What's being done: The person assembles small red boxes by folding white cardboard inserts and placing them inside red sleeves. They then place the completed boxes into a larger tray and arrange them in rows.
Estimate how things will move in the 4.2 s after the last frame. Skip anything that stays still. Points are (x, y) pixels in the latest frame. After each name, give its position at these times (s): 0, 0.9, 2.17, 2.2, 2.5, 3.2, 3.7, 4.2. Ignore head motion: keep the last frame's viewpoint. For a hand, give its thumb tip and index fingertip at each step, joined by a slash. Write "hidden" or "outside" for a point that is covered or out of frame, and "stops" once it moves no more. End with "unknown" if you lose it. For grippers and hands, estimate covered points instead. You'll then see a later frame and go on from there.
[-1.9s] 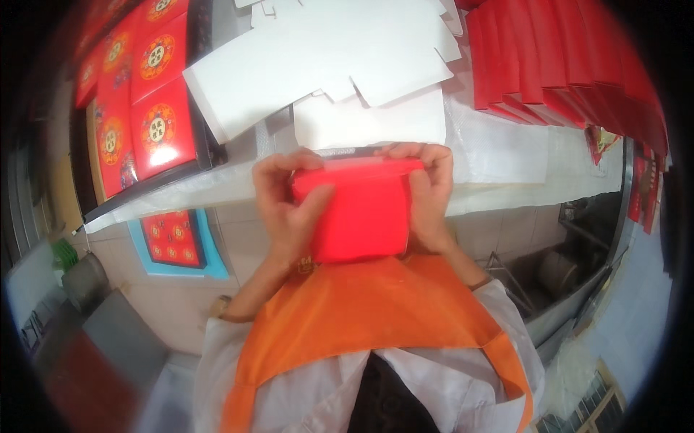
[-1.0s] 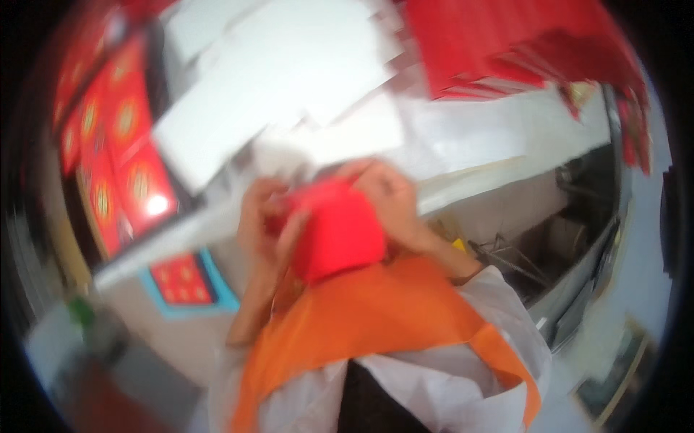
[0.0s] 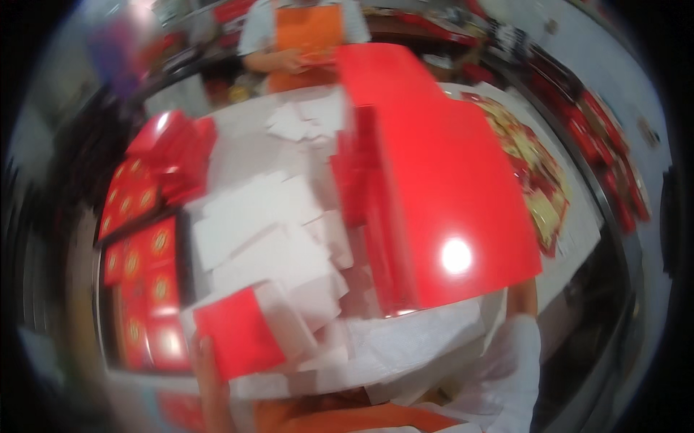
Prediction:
small red box with gold emblem: (244, 330) (261, 333) (291, 399) (289, 400) (294, 402) (305, 399) stops
red snack packet: (442, 239) (263, 281) (282, 377) (280, 379) (291, 391) (300, 382) hidden hidden
left hand: (205, 339)/(202, 325) (244, 351)/(220, 331) (279, 414)/(263, 375) (274, 410)/(261, 371) (280, 398)/(274, 381) (272, 376)/(281, 377) (277, 384)/(260, 380) (290, 387)/(279, 378)
right hand: (489, 208)/(500, 186) (280, 302)/(270, 279) (334, 366)/(327, 353) (333, 368)/(325, 355) (326, 387)/(321, 375) (338, 380)/(335, 383) (329, 380)/(334, 368) (325, 381)/(323, 376)

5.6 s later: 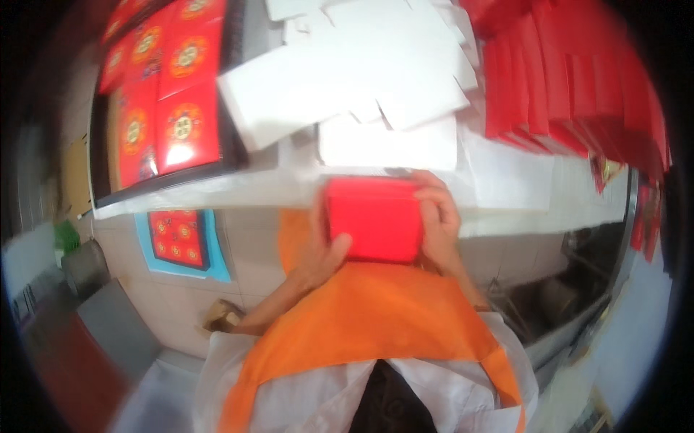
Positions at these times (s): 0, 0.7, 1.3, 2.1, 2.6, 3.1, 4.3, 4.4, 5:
small red box with gold emblem: (374, 220) (280, 78) (418, 80) (256, 69) (98, 119) (112, 108) (107, 105) stops
red folding box with white inside: (352, 74) (352, 74) (352, 74) (352, 74) (352, 74) (352, 74) (342, 59) (351, 53) (358, 50)
stack of flat white box blanks: (352, 79) (352, 79) (352, 79) (352, 79) (352, 79) (352, 79) (344, 67) (353, 61) (361, 58)
left hand: (349, 234)/(330, 188) (265, 97)/(203, 40) (362, 147)/(368, 72) (247, 132)/(244, 45) (124, 121)/(94, 110) (126, 109)/(101, 114) (259, 107)/(233, 83) (266, 89)/(238, 66) (263, 79)/(256, 70)
right hand: (421, 202)/(413, 197) (369, 30)/(351, 28) (418, 18)/(384, 16) outside (385, 21)/(375, 23) (382, 26)/(373, 27) (418, 89)/(429, 60) (421, 89)/(434, 60) (427, 89)/(439, 62)

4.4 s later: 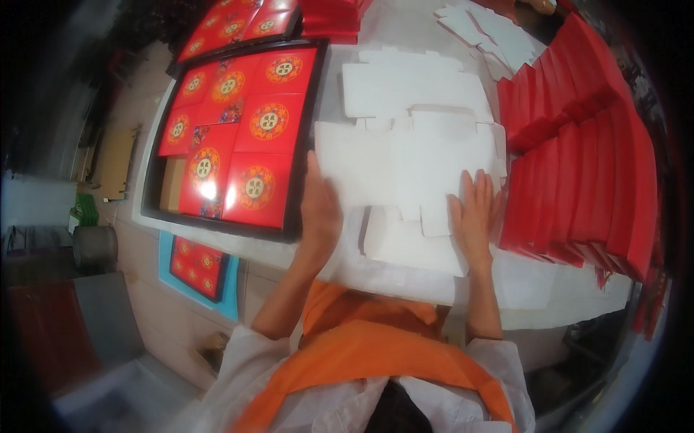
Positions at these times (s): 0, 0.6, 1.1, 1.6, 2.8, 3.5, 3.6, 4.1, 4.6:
red folding box with white inside: (406, 169) (413, 165) (403, 140) (406, 235) (381, 283) (378, 285) (378, 285) (376, 289) (374, 291)
left hand: (332, 181)/(313, 155) (328, 166)/(323, 156) (276, 146)/(272, 137) (292, 272)/(290, 211) (381, 275)/(378, 262) (378, 277)/(382, 264) (379, 275)/(382, 262) (382, 272)/(385, 269) (375, 270)/(377, 265)
right hand: (453, 199)/(468, 175) (458, 200)/(472, 176) (476, 195)/(500, 173) (489, 222)/(487, 198) (414, 263)/(401, 251) (413, 271)/(398, 257) (413, 270)/(398, 256) (406, 279)/(394, 254) (408, 286)/(393, 263)

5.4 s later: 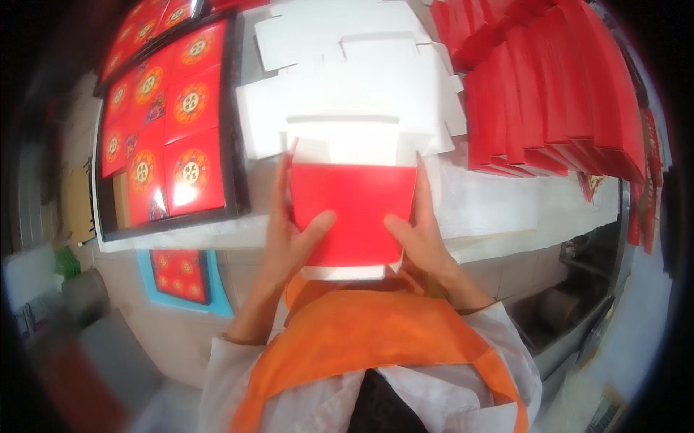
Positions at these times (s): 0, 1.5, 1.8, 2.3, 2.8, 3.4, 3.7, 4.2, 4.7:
red folding box with white inside: (352, 211) (366, 258) (367, 261) (321, 212) (290, 162) (325, 157) (319, 173) (326, 172) (320, 165)
yellow snack packet: hidden hidden hidden (614, 171) (584, 149) (574, 225) (471, 190) (391, 155) (368, 140)
left hand: (332, 208)/(300, 159) (332, 235)/(331, 237) (334, 238)/(326, 245) (269, 198)/(271, 147) (261, 155)/(248, 155) (285, 151)/(262, 140) (284, 166)/(262, 150) (288, 172)/(278, 158) (277, 187)/(275, 168)
right hand: (390, 214)/(416, 154) (403, 225)/(398, 226) (408, 228)/(396, 233) (499, 216)/(493, 207) (577, 152)/(598, 149) (550, 237)/(567, 205) (436, 207)/(434, 158) (416, 176)/(398, 134) (419, 183)/(414, 149)

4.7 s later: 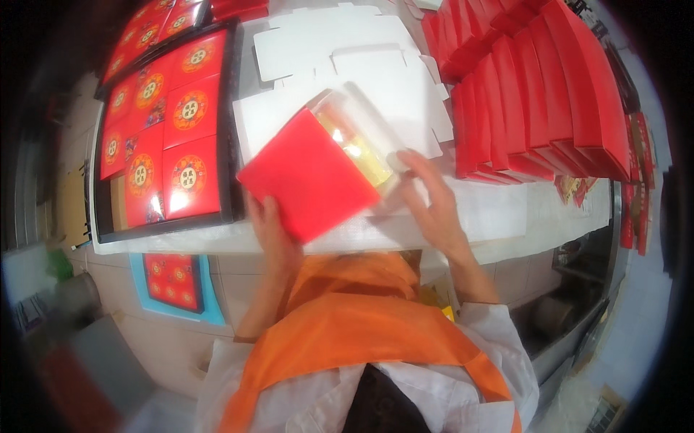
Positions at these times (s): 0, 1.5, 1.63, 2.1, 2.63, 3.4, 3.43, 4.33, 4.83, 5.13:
red folding box with white inside: (312, 173) (346, 272) (345, 274) (348, 270) (345, 269) (351, 266) (354, 264) (191, 205) (112, 209) (112, 204)
yellow snack packet: (356, 146) (344, 246) (340, 249) hidden hidden hidden hidden hidden hidden hidden
left hand: (271, 194)/(269, 176) (315, 246)/(320, 231) (309, 253)/(316, 239) (325, 255)/(307, 241) (318, 251)/(319, 246) (308, 261)/(308, 236) (312, 264)/(315, 239) (174, 243)/(173, 171) (120, 215)/(100, 192) (115, 197)/(108, 187)
right hand: (407, 190)/(401, 158) (383, 252)/(378, 239) (382, 251)/(379, 244) (380, 249)/(391, 234) (380, 240)/(375, 238) (391, 245)/(385, 244) (394, 239)/(388, 239) (352, 104)/(336, 89) (373, 111)/(366, 101) (375, 113)/(365, 107)

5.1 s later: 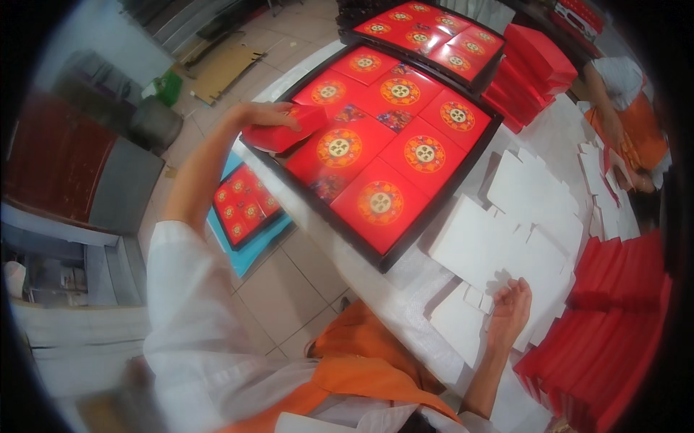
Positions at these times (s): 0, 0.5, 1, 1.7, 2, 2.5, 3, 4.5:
small red box with gold emblem: (329, 92) (329, 92) (329, 92) (329, 92) (329, 92) (330, 92) (316, 114) (150, 229)
red folding box with white inside: (284, 128) (283, 125) (287, 128) (289, 130) (287, 133) (290, 129) (287, 161) (163, 267)
black tray of red boxes: (372, 146) (372, 146) (372, 146) (372, 146) (372, 146) (372, 144) (359, 153) (183, 219)
left hand: (298, 131)/(291, 109) (287, 137)/(286, 102) (295, 145)/(291, 107) (314, 139)/(303, 113) (307, 142)/(290, 116) (307, 166)/(281, 163) (260, 176)/(249, 170) (200, 274)/(202, 268)
right hand: (522, 290)/(520, 278) (522, 294)/(518, 283) (523, 295)/(517, 284) (518, 294)/(514, 284) (516, 294)/(510, 284) (420, 250)/(419, 238) (419, 247)/(419, 247) (256, 146)/(252, 120)

